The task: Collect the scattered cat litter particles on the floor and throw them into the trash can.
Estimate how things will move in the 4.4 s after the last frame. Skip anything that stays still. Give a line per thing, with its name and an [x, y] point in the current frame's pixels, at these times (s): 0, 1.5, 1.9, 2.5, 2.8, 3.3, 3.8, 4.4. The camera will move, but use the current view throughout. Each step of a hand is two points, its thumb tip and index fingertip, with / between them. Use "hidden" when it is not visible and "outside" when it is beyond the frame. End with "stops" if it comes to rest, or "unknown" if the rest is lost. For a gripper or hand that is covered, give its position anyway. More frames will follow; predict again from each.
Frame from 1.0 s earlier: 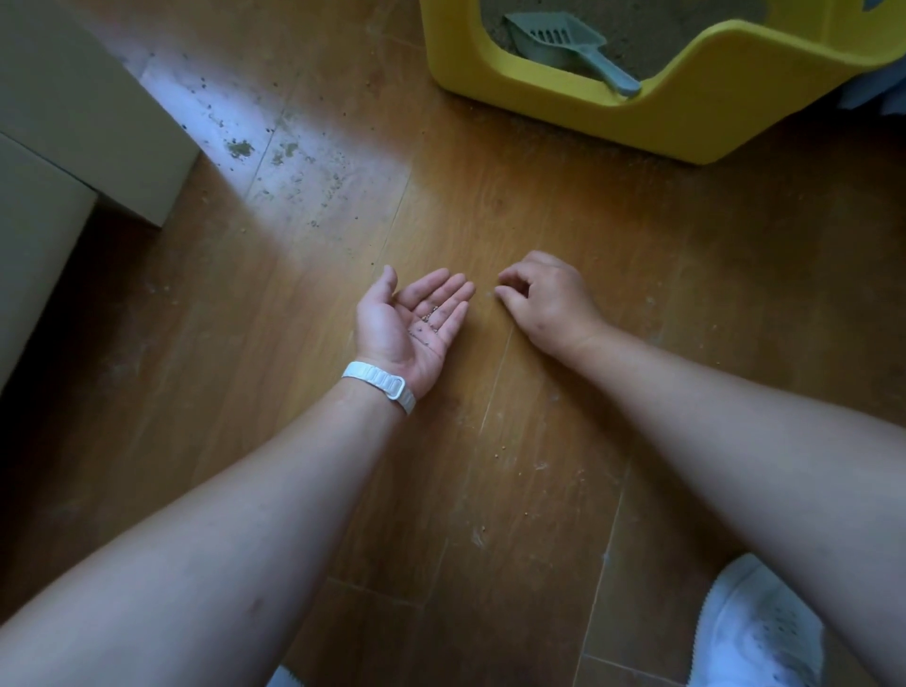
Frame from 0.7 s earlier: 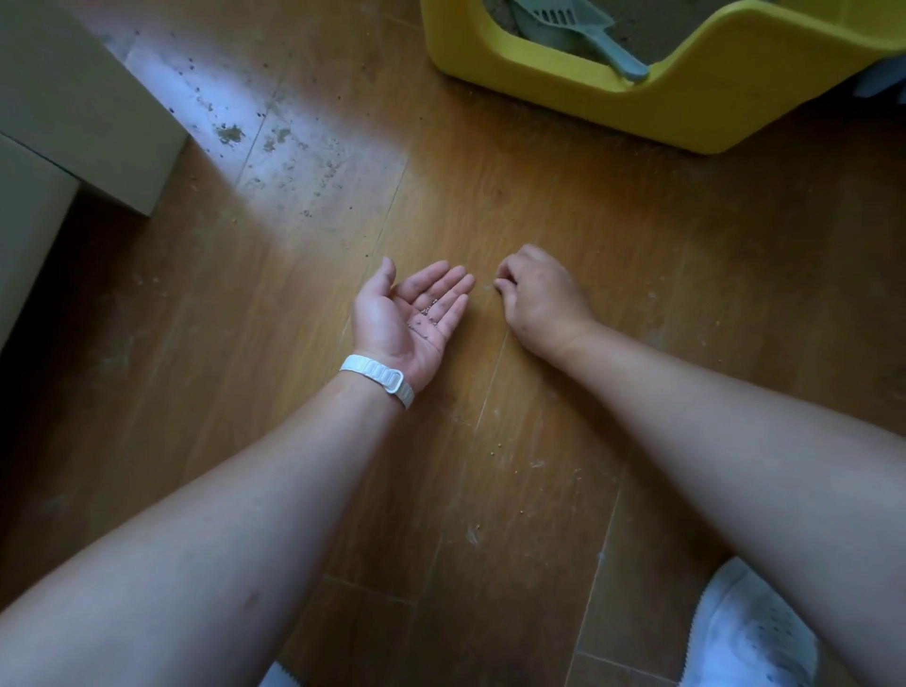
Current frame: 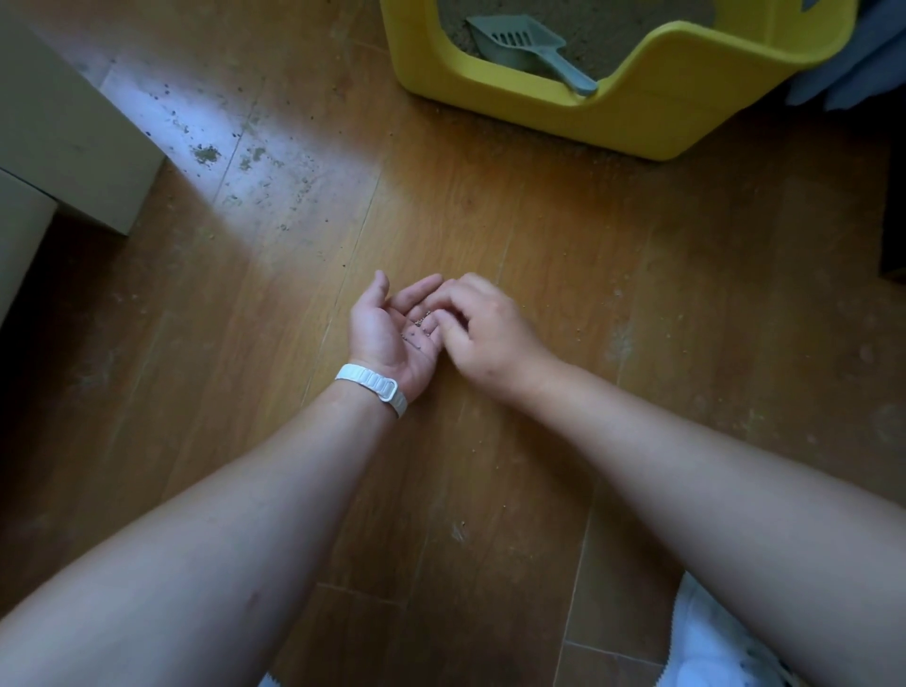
left hand: [386, 272]/[447, 284] [387, 247]/[462, 253] [380, 176]/[470, 170] unknown
right hand: [438, 314]/[429, 313] [430, 306]/[427, 310] [441, 222]/[452, 250] unknown

